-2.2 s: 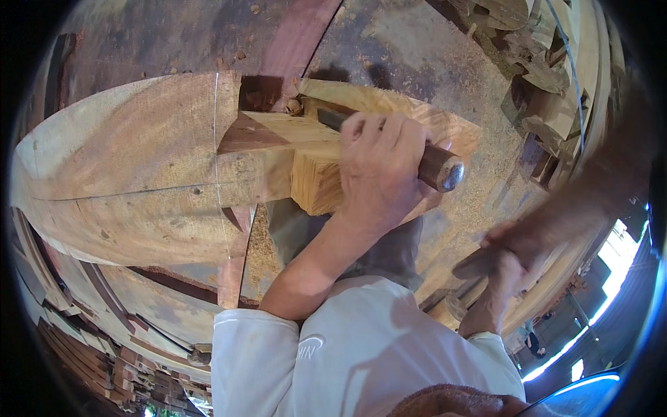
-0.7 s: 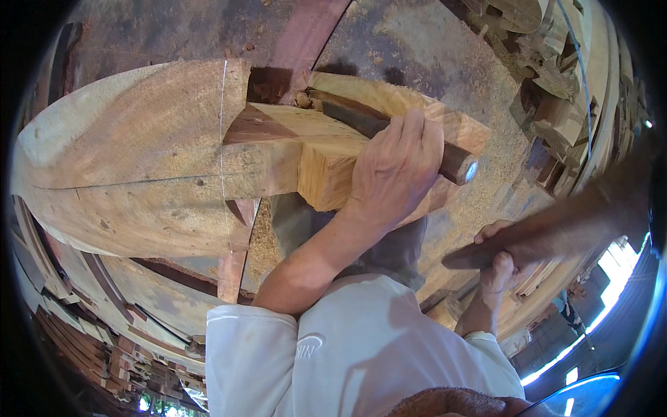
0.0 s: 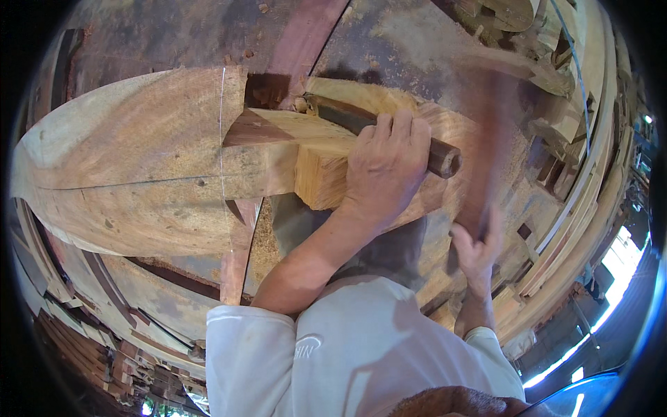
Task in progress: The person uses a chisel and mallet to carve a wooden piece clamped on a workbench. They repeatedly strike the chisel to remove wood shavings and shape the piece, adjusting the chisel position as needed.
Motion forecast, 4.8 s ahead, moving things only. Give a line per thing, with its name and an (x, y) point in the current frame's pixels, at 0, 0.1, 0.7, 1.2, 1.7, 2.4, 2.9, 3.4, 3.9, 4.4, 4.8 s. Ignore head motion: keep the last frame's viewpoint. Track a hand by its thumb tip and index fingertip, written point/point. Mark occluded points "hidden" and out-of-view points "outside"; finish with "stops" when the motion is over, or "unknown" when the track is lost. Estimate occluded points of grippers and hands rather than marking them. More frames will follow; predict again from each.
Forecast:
long chisel with dark wooden handle: (388, 136) (373, 130) (319, 131) (433, 186) (444, 182) (473, 219) (485, 230) (501, 244) (516, 237) (520, 230) (524, 231)
dark wooden club mallet: (485, 162) (459, 161) (488, 181) (500, 182) (570, 272) (539, 193) (524, 208) (506, 202) (575, 297) (572, 338) (578, 338)
left hand: (415, 147)/(409, 143) (419, 144)/(408, 142) (343, 122)/(344, 95) (483, 225)/(483, 192) (508, 208)/(500, 199) (522, 281)/(538, 265) (524, 276)/(535, 267) (536, 287)/(549, 277) (550, 274)/(560, 273) (554, 261)/(564, 262) (556, 257)/(575, 263)
right hand: (456, 235)/(479, 197) (455, 227)/(478, 190) (459, 231)/(479, 206) (471, 229)/(489, 208) (500, 273)/(523, 239) (500, 253)/(527, 233) (489, 251)/(508, 228) (492, 264)/(511, 243) (580, 304)/(589, 285) (575, 371)/(606, 328) (580, 356)/(608, 311)

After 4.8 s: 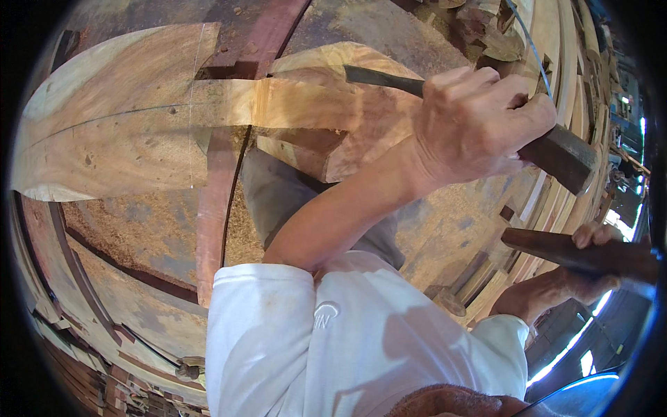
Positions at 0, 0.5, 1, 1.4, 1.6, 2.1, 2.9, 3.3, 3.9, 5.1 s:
long chisel with dark wooden handle: (469, 107) (468, 85) (464, 81) (456, 90) (460, 100) (454, 85) (445, 90) (445, 80) (443, 75) (435, 71)
dark wooden club mallet: (589, 255) (592, 237) (597, 131) (602, 150) (599, 228) (591, 233) (605, 156) (575, 113) (591, 228) (583, 218)
left hand: (519, 134)/(535, 115) (527, 107)/(532, 80) (520, 97)/(526, 78) (522, 120)/(519, 99) (518, 129)/(522, 110) (511, 102)/(514, 79) (502, 112)/(508, 90) (509, 95)/(501, 73) (499, 89)/(502, 63) (489, 83)/(489, 58)
right hand: (599, 272)/(611, 217) (581, 234)/(591, 201) (579, 220)/(597, 183) (564, 213)/(577, 187) (612, 247)/(614, 210) (612, 251)/(611, 208) (567, 211)/(581, 190) (547, 183)/(565, 157) (591, 242)/(603, 197) (575, 216)/(584, 182)

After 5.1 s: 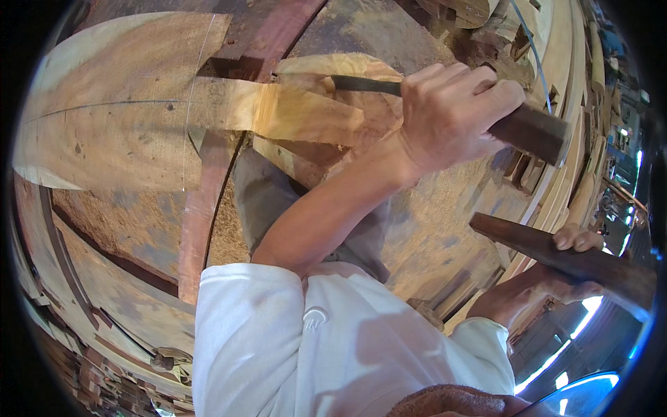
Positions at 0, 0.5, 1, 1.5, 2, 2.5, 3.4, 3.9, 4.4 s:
long chisel with dark wooden handle: (452, 102) (443, 101) (485, 151) (476, 141) (472, 135) (469, 127) (453, 134) (441, 130) (434, 126)
dark wooden club mallet: (571, 257) (561, 154) (575, 289) (596, 196) (587, 223) (567, 274) (557, 275) (554, 177) (550, 179)
left hand: (503, 122)/(510, 100) (488, 119)/(497, 96) (526, 186)/(543, 166) (519, 165)/(535, 148) (502, 161)/(525, 138) (502, 149)/(522, 120) (483, 164)/(504, 135) (471, 162)/(487, 135) (462, 153)/(475, 130)
right hand: (564, 255)/(576, 223) (517, 230)/(537, 200) (574, 309)/(590, 270) (538, 260)/(570, 225) (548, 261)/(570, 235) (578, 291)/(594, 248) (565, 302)/(585, 252) (511, 257)/(536, 229) (511, 242)/(537, 214)

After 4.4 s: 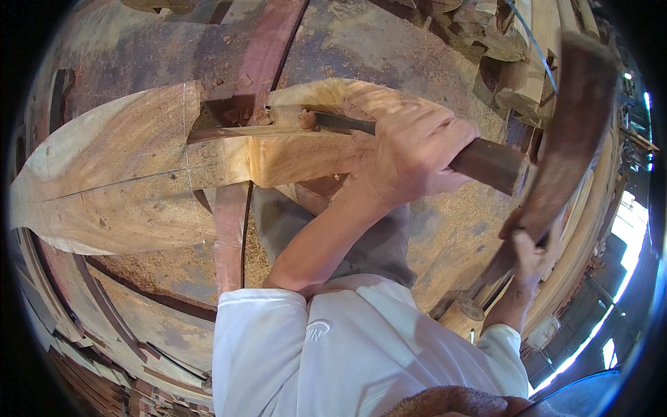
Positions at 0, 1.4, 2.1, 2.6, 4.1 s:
long chisel with dark wooden handle: (421, 142) (350, 112) (408, 113) (416, 150) (394, 136)
dark wooden club mallet: (560, 167) (504, 128) (580, 235) (580, 246) (561, 239)
left hand: (457, 162)/(464, 137) (431, 125)/(418, 97) (452, 123)/(447, 97) (462, 180)/(464, 143) (432, 147)/(436, 125)
right hand: (524, 243)/(552, 205) (499, 218)/(532, 167) (574, 250)/(579, 204) (590, 256)/(591, 211) (520, 238)/(530, 197)

